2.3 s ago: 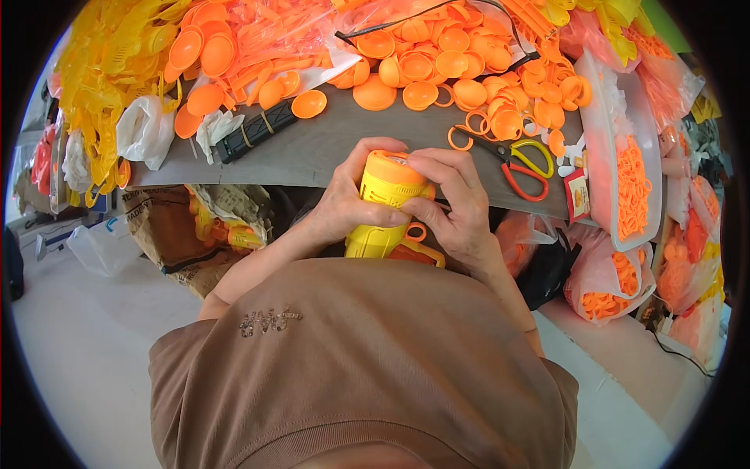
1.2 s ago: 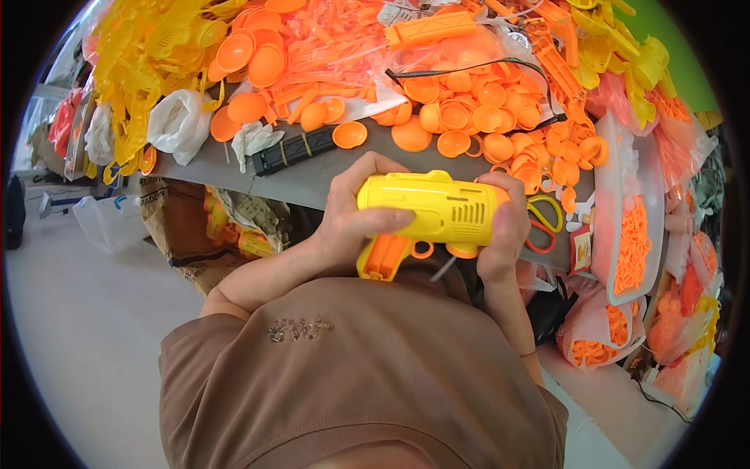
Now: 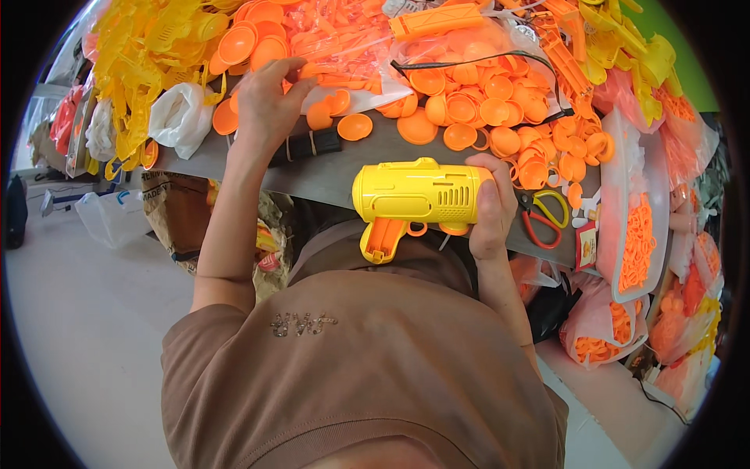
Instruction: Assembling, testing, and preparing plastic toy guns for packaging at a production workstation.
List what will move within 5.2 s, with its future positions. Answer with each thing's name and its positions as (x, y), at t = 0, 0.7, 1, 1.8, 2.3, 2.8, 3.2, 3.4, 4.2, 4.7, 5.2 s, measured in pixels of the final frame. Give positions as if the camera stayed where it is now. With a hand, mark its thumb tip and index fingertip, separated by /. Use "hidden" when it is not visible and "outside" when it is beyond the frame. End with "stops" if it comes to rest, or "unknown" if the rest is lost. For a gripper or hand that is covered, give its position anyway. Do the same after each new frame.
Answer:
yellow toy bubble gun: (418, 197) (428, 207) (422, 201) (443, 177) (453, 171) (436, 190) (435, 215) (417, 251) (407, 178) (315, 145) (280, 134)
orange oblong top cover: hidden (415, 176) (416, 173) (448, 145) (461, 136) (443, 154) (435, 185) (411, 235) (389, 141) hidden hidden
large orange dome cap: hidden hidden hidden (257, 100) (248, 88) (371, 177) (370, 187) (346, 237) (335, 202) (316, 199) (302, 197)
left hand: (312, 79)/(300, 65) (413, 208)/(417, 163) (411, 227)/(419, 158) (264, 108)/(256, 86) (265, 95)/(248, 69) (388, 201)/(389, 138) (366, 174)/(405, 152) (360, 156)/(419, 187) (400, 166)/(428, 139) (293, 170)/(319, 118) (276, 148)/(290, 112)
right hand: (487, 183)/(470, 164) (468, 191)/(466, 174) (469, 184)/(457, 169) (524, 171)/(499, 151) (533, 170)/(506, 150) (521, 196)/(506, 167) (493, 247)/(508, 197) (454, 288)/(485, 234) (485, 98)/(457, 103) (382, 211)/(374, 180) (449, 163)/(463, 137)

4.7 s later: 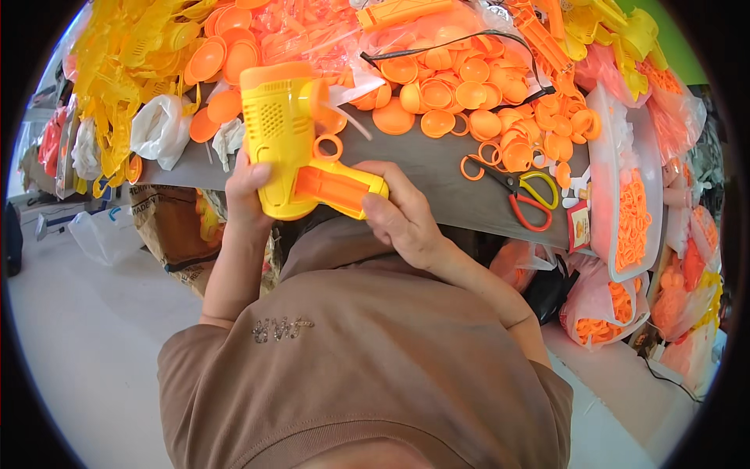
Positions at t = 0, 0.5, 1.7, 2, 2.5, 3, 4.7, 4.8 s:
yellow toy bubble gun: (287, 143) (255, 135) (311, 124) (313, 127) (323, 130) (326, 150) (406, 162) (407, 163)
large orange dome cap: (293, 197) (280, 197) hidden hidden hidden hidden (344, 155) (344, 156)
small orange dome cap: hidden hidden (438, 172) (426, 178) (429, 174) (431, 222) (344, 230) (343, 231)
left hand: (265, 170)/(291, 116) (249, 150)/(263, 113) (310, 144)/(318, 102) (309, 148)/(321, 103) (327, 158)/(337, 107) (312, 173)/(340, 126) (370, 172)/(367, 128) (368, 174)/(366, 131)
right hand: (359, 203)/(351, 173) (428, 149)/(440, 122) (435, 183)/(435, 168) (427, 181)/(431, 155) (438, 168)/(415, 151) (426, 232)/(415, 194) (525, 167)/(534, 159) (520, 171)/(527, 163)

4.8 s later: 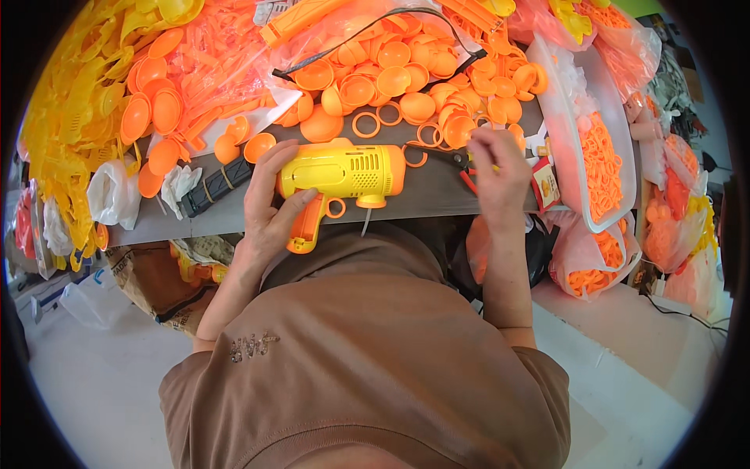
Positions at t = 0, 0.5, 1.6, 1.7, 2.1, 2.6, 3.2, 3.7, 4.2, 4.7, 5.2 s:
yellow toy bubble gun: (340, 172) (349, 158) (344, 154) stops
orange oblong top cover: (328, 144) (336, 130) (329, 126) stops
large orange dome cap: (281, 179) hidden (289, 161) stops
small orange dome cap: (299, 252) (315, 241) (311, 237) (311, 237) hidden hidden hidden hidden hidden hidden hidden
orange oval trim ring: hidden hidden hidden hidden hidden hidden (480, 33) (348, 123) (355, 103) (356, 121) (333, 153)
orange oval trim ring: hidden hidden hidden hidden hidden hidden (476, 28) (335, 127) (318, 123) (282, 132) (267, 190)
left hand: (310, 191)/(296, 149) (325, 178)/(307, 138) (269, 189)/(257, 167) (288, 194)/(276, 171) (324, 188)/(312, 153) (323, 182)/(314, 152) (321, 180)/(309, 149) (326, 137)/(330, 119) (306, 129)/(299, 126) (248, 125)/(250, 121) (274, 152)/(281, 146)
right hand: (464, 148)/(470, 138) (431, 160)/(433, 149) (498, 108)/(500, 104) (509, 77)/(511, 72) (461, 36)/(467, 36) (458, 40)/(463, 31) (488, 26)/(483, 23) (365, 116)/(368, 112) (364, 106)/(354, 110) (361, 124)/(352, 121) (338, 146)/(330, 139)

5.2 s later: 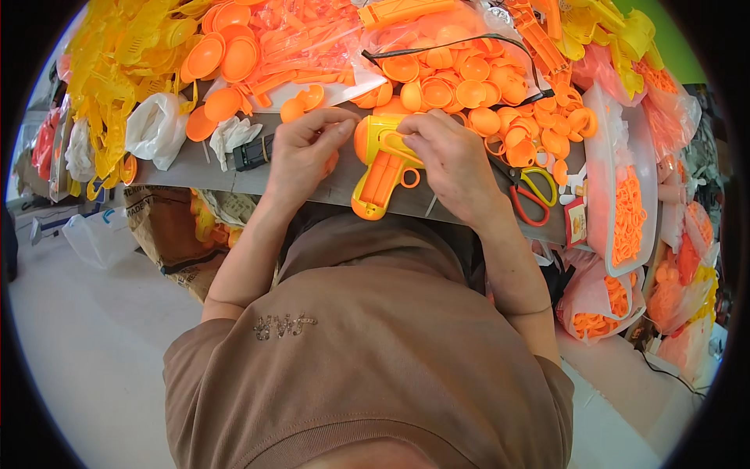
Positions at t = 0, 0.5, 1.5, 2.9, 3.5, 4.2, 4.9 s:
orange oval trim ring: (332, 161) hidden hidden (305, 142) (307, 127) (402, 173) (422, 187)
yellow Bubble sticker: hidden hidden hidden hidden (560, 183) (513, 179) (466, 184)
left hand: (350, 125)/(355, 122) (377, 129)/(371, 115) (361, 137)/(354, 113) (317, 104)/(329, 104) (325, 119)/(330, 113) (431, 170)/(438, 176) (459, 199)/(455, 204)
right hand: (415, 137)/(408, 129) (416, 142)/(403, 134) (434, 140)/(437, 130) (575, 166)/(584, 163) (559, 179)/(567, 183) (525, 179)/(533, 178) (479, 182)/(476, 172)

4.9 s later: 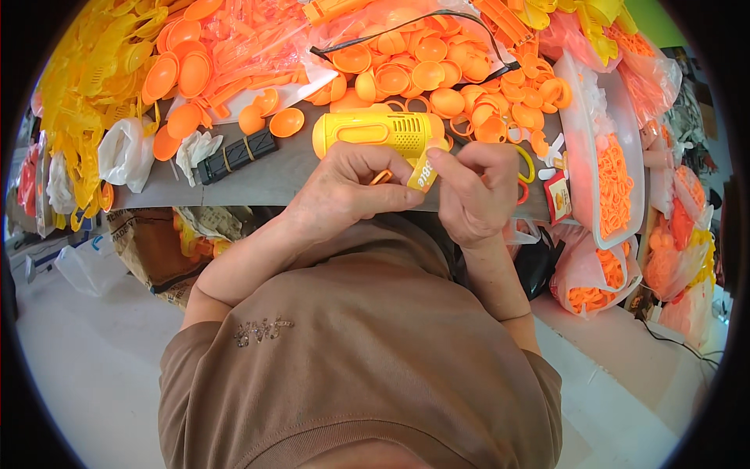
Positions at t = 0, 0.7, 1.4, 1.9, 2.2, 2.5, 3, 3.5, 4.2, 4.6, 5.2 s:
orange oblong top cover: (363, 109) (363, 109) (361, 111) (359, 111) hidden hidden hidden (373, 120) hidden hidden hidden
orange oval trim ring: (380, 178) (338, 181) (312, 180) (315, 181) hidden hidden hidden hidden (225, 169) (233, 174) (381, 156)
yellow Bubble sticker: (427, 169) (390, 183) (392, 134) (367, 135) (366, 138) (366, 140) (367, 143) (368, 147) hidden hidden hidden
left hand: (419, 186)/(418, 192) (364, 173)/(368, 186) (328, 172)/(340, 138) (333, 176)/(350, 139) (335, 171)/(354, 140) (337, 169)/(353, 140) (333, 168)/(352, 142) (333, 175)/(349, 144) (251, 150)/(242, 123) (256, 150)/(249, 121) (341, 185)/(340, 122)
right hand: (444, 166)/(436, 155) (398, 208)/(411, 187) (410, 141)/(411, 107) (384, 143)/(388, 100) (379, 149)/(384, 110) (386, 153)/(390, 126) (391, 170)/(384, 134) (421, 155)/(439, 117) (258, 176)/(247, 145) (291, 169)/(274, 126) (398, 180)/(403, 169)

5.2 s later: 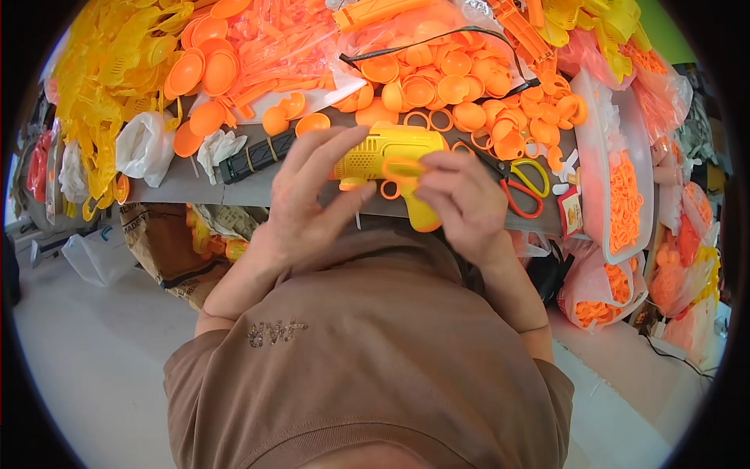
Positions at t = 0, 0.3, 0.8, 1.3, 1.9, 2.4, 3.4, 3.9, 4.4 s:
orange oval trim ring: (407, 168) (406, 154) (409, 150) stops
yellow Bubble sticker: hidden hidden hidden hidden hidden (552, 177) (433, 163) (420, 188) (444, 133)
left hand: (367, 193)/(371, 132) (370, 181)/(375, 140) (361, 178)/(385, 150) (350, 168)/(361, 128) (351, 167)/(361, 132) (351, 167)/(361, 132) (430, 151)/(430, 141) (403, 181)/(403, 200) (365, 168)/(383, 144)
right hand: (421, 191)/(428, 181) (422, 169)/(419, 157) (421, 168)/(413, 137) (562, 194)/(568, 185) (558, 194)/(566, 175) (555, 181)/(555, 169) (443, 166)/(451, 116) (430, 212)/(436, 182) (458, 141)/(464, 119)

